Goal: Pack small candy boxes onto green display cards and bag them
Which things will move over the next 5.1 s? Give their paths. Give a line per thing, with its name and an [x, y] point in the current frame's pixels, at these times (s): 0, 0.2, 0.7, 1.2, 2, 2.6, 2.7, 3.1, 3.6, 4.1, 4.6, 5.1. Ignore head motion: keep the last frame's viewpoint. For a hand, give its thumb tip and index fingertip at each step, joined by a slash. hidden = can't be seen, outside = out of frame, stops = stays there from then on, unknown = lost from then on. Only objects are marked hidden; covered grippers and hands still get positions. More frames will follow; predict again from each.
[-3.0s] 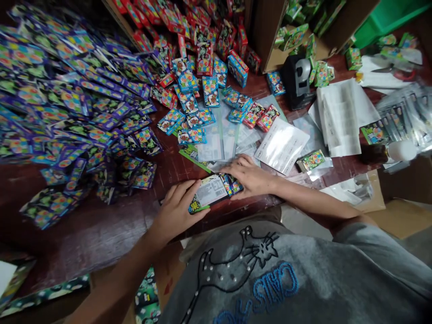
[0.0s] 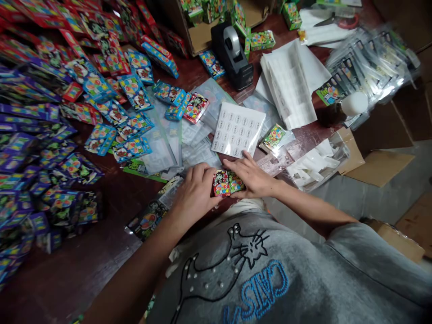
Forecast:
green and black display card bag: [157, 212] [157, 212] [161, 211] [161, 211] [168, 207] [177, 199] [178, 194] [192, 190] [192, 184] [186, 186] [190, 183] [199, 183]
red candy box: [221, 184] [219, 185] [200, 191] [194, 192] [191, 187] hidden hidden hidden hidden hidden hidden hidden
green candy box: [235, 182] [233, 183] [217, 186] [209, 185] [206, 182] [200, 174] [196, 169] hidden hidden hidden hidden hidden
left hand: [219, 193]/[217, 173] [215, 201]/[208, 172] [182, 212]/[167, 188] [183, 215]/[173, 190] [189, 210]/[173, 186] [198, 201]/[173, 176] [200, 197]/[168, 172] [188, 184]/[173, 166] [171, 170]/[172, 162] [176, 165]/[176, 168] [180, 173]/[178, 175] [181, 162]/[182, 163]
right hand: [230, 198]/[222, 160] [229, 198]/[218, 163] [211, 201]/[196, 179] [209, 202]/[190, 179] [215, 199]/[193, 172] [213, 184]/[184, 170] [210, 179]/[179, 164] [191, 169]/[187, 165] [194, 168]/[190, 163] [181, 163]/[191, 161] [192, 164]/[197, 167] [239, 126]/[246, 103]

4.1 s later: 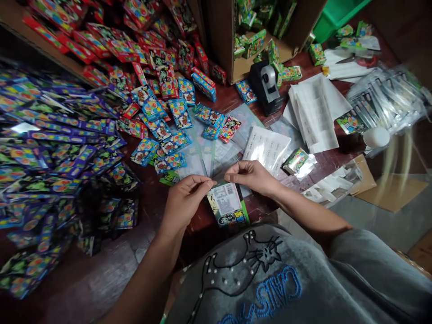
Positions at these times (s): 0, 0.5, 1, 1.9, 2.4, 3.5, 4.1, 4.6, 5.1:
green and black display card bag: [227, 204] [230, 201] [231, 199] [238, 206] [238, 206] [221, 211] [221, 214] [168, 187] [204, 228]
white sticker sheet: [266, 150] [266, 150] [265, 151] [256, 170] [254, 172] [252, 168] stops
left hand: [215, 182]/[212, 184] [218, 189]/[214, 190] [214, 177]/[213, 178] [242, 152]/[233, 152] [238, 150]/[232, 154] [207, 194]/[210, 189] [211, 198]/[209, 196] [156, 220]/[121, 210] [199, 225]/[183, 216]
right hand: [222, 182]/[226, 178] [231, 183]/[232, 184] [266, 147]/[275, 126] [274, 150]/[272, 152] [281, 140]/[273, 154] [220, 186]/[201, 166] [213, 189]/[190, 179] [224, 195]/[233, 144] [207, 202]/[210, 159]

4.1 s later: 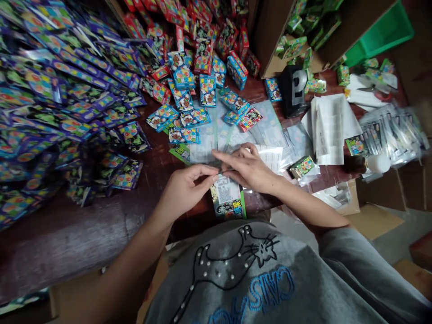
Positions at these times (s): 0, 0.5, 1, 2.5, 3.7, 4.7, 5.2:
green and black display card bag: [227, 195] [183, 156] [210, 204] [221, 208] [144, 236] [25, 279] [25, 279]
green and black display card bag: hidden hidden hidden hidden [206, 171] hidden [185, 197]
left hand: [221, 178]/[218, 176] [165, 184]/[130, 166] [203, 201]/[187, 190] [209, 193]/[208, 190] [152, 196]/[147, 184] [60, 225]/[104, 198] [186, 190]/[190, 185]
right hand: [224, 170]/[207, 154] [239, 176]/[257, 131] [220, 179]/[231, 140] [234, 189]/[228, 174] [215, 168]/[210, 169] [177, 220]/[174, 223] [183, 172]/[172, 157]

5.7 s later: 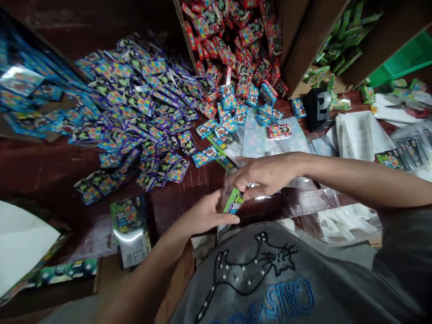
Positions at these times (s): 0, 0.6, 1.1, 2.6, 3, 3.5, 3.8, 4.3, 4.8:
green and black display card bag: [231, 205] [220, 199] [203, 196] [191, 216] stops
blue candy box: [205, 157] [205, 157] [205, 157] [205, 157] [205, 157] [218, 170] [218, 182] stops
purple candy box: [187, 142] [187, 142] [187, 142] [187, 142] [182, 142] [190, 146] [205, 144] [235, 173] [232, 177]
left hand: [239, 214]/[236, 199] [224, 203]/[215, 197] [203, 198]/[205, 188] [193, 217]/[198, 218] [176, 225]/[172, 228] [220, 178]/[215, 161] [220, 193]/[216, 168] [223, 191]/[221, 167] [221, 190]/[215, 162]

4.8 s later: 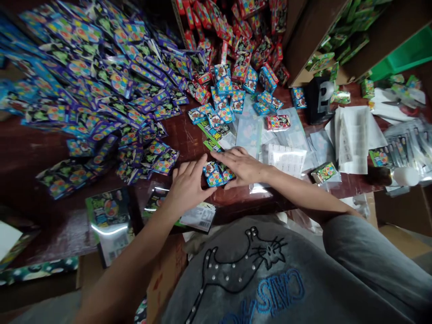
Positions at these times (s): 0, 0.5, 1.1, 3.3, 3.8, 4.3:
green and black display card bag: [181, 210] [186, 206] [201, 201] [215, 186] stops
red candy box: [278, 122] [278, 122] [278, 122] [259, 195] [266, 204] [271, 202]
green candy box: [341, 96] [341, 96] [341, 96] [324, 137] [282, 199] [280, 196]
blue candy box: [213, 174] [234, 183] [232, 192] hidden hidden hidden
purple candy box: [225, 171] [248, 185] [243, 190] hidden hidden hidden
left hand: [214, 184]/[207, 154] [193, 215]/[197, 188] [211, 213]/[208, 184] [258, 200]/[267, 179] [266, 211]/[272, 193] [272, 212]/[275, 187]
right hand: [223, 186]/[209, 154] [236, 195]/[233, 165] [242, 210]/[232, 176] [317, 144]/[316, 134] [286, 212]/[283, 185] [284, 206]/[288, 189]

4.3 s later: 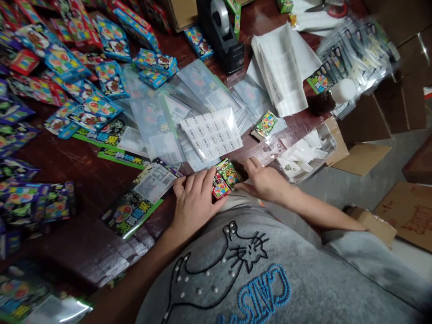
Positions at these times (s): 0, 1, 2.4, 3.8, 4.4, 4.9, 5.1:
green and black display card bag: [140, 198] [142, 206] [139, 216] [163, 189] [160, 180] [195, 171] [200, 172]
red candy box: [219, 185] [179, 165] hidden hidden hidden hidden hidden
green candy box: [230, 173] [185, 166] [134, 186] hidden hidden hidden hidden
left hand: [225, 194]/[215, 168] [165, 206]/[140, 183] [164, 215]/[132, 194] [137, 177]/[139, 173] [141, 161]/[146, 164] [192, 147]/[190, 150] [202, 141]/[199, 145]
right hand: [233, 183]/[234, 162] [195, 184]/[180, 149] [180, 190]/[152, 169] [167, 166]/[162, 160] [156, 158]/[168, 154] [200, 118]/[192, 112] [205, 120]/[200, 119]

